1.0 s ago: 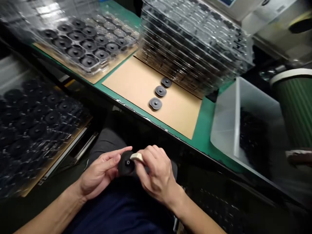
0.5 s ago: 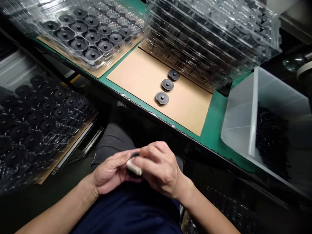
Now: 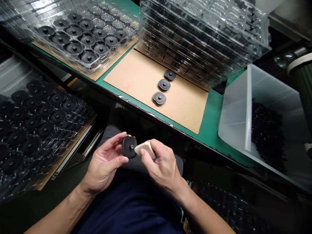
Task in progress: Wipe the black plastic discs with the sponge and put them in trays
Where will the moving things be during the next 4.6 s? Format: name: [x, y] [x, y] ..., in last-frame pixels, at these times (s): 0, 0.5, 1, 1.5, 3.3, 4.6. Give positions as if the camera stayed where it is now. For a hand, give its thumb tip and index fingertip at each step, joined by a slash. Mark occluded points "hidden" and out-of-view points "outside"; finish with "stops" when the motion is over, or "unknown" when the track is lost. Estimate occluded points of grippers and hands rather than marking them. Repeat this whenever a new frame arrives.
beige sponge: [145, 149] [138, 154] [145, 171] [145, 167] [139, 162] [160, 159]
black plastic disc: [130, 147] [133, 163] [138, 146] [137, 148] outside hidden
black plastic disc: [159, 98] [159, 98] [159, 98] [159, 98] [159, 98] [156, 115]
left hand: [131, 156]/[126, 134] [129, 162]/[135, 145] [135, 147]/[135, 138] [138, 147]/[137, 139] outside [160, 113]/[159, 107]
right hand: [142, 150]/[143, 156] [140, 155]/[137, 155] [142, 154]/[139, 163] [144, 153]/[141, 159] [132, 148]/[134, 152] [160, 152]/[154, 152]

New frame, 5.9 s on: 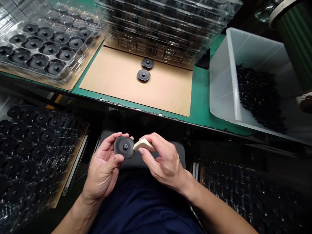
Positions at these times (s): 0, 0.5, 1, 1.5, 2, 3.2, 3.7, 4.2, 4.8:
beige sponge: [143, 145] [143, 147] [143, 145] [142, 146] [143, 147] [142, 146] [143, 146] [129, 173] [138, 154]
black plastic disc: [124, 148] [123, 147] [123, 148] [125, 150] [129, 153] [130, 152] [128, 148] [131, 176] [127, 149]
left hand: [126, 152]/[121, 134] [124, 152]/[120, 133] [124, 154]/[119, 133] [124, 155]/[121, 135] [123, 147]/[127, 137] [122, 144]/[130, 138] [123, 146]/[126, 135] [131, 152]/[141, 159] [122, 149]/[123, 135]
right hand: [142, 150]/[138, 148] [141, 152]/[138, 151] [139, 151]/[137, 150] [139, 151]/[141, 156] [142, 149]/[145, 156] [141, 151]/[140, 156] [139, 149]/[140, 153] [135, 166]/[127, 164] [138, 152]/[145, 158]

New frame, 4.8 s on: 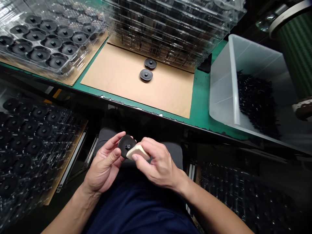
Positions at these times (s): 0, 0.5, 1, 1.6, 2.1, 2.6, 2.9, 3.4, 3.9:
beige sponge: [137, 152] [141, 148] [130, 168] [140, 144] [131, 157] [146, 163] [144, 165] [141, 169] [136, 163]
black plastic disc: [127, 147] [131, 154] [133, 172] [126, 146] [128, 169] [130, 151] [130, 152] [130, 161] [65, 171]
left hand: [122, 147]/[124, 133] [124, 148]/[130, 139] [130, 151]/[138, 153] [127, 153]/[119, 133] [124, 154]/[132, 158] [129, 144]/[132, 135] [136, 154]/[133, 134] [133, 146]/[132, 147] [52, 173]/[57, 170]
right hand: [138, 151]/[144, 157] [140, 149]/[141, 152] [137, 161]/[132, 160] [138, 146]/[144, 154] [131, 158]/[129, 156] [141, 146]/[141, 157] [138, 148]/[144, 163] [133, 157]/[139, 166] [127, 152]/[130, 154]

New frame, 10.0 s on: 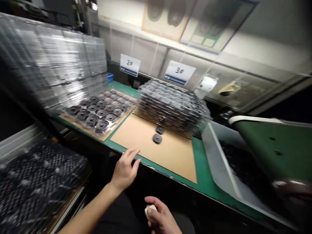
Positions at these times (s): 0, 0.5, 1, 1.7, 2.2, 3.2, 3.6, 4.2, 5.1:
beige sponge: [150, 212] [156, 225] outside [172, 229] [171, 225] [170, 213] [164, 215] [166, 221] outside
black plastic disc: [157, 138] [167, 156] [162, 231] [171, 230] [163, 227] [163, 219] [163, 230] [166, 233] outside
left hand: [138, 157]/[140, 150] [165, 159]/[165, 146] outside/[147, 202] outside/[149, 201] [145, 215]/[147, 204] [149, 216]/[146, 197] [148, 216]/[150, 205] [153, 216]/[157, 212] [154, 221]/outside

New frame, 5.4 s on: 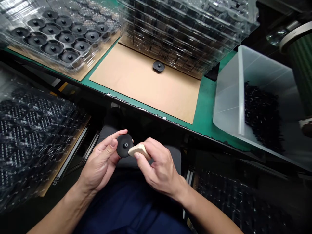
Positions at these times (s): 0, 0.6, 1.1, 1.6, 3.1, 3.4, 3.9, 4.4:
beige sponge: [139, 151] [136, 151] [130, 166] [141, 146] [131, 160] [131, 154] [135, 150] [132, 147]
black plastic disc: [125, 146] [124, 144] [130, 172] [129, 151] [129, 171] [129, 163] [122, 145] [123, 157]
left hand: [118, 137]/[125, 131] [118, 145]/[118, 131] [129, 151]/[136, 162] [125, 145]/[129, 135] [127, 152]/[132, 161] [125, 149]/[131, 144] [123, 154]/[112, 132] [117, 156]/[121, 141]
right hand: [140, 151]/[142, 159] [136, 151]/[137, 157] [134, 165]/[127, 163] [141, 149]/[140, 153] [135, 160]/[130, 158] [136, 156]/[134, 157] [133, 152]/[137, 160] [132, 149]/[132, 151]

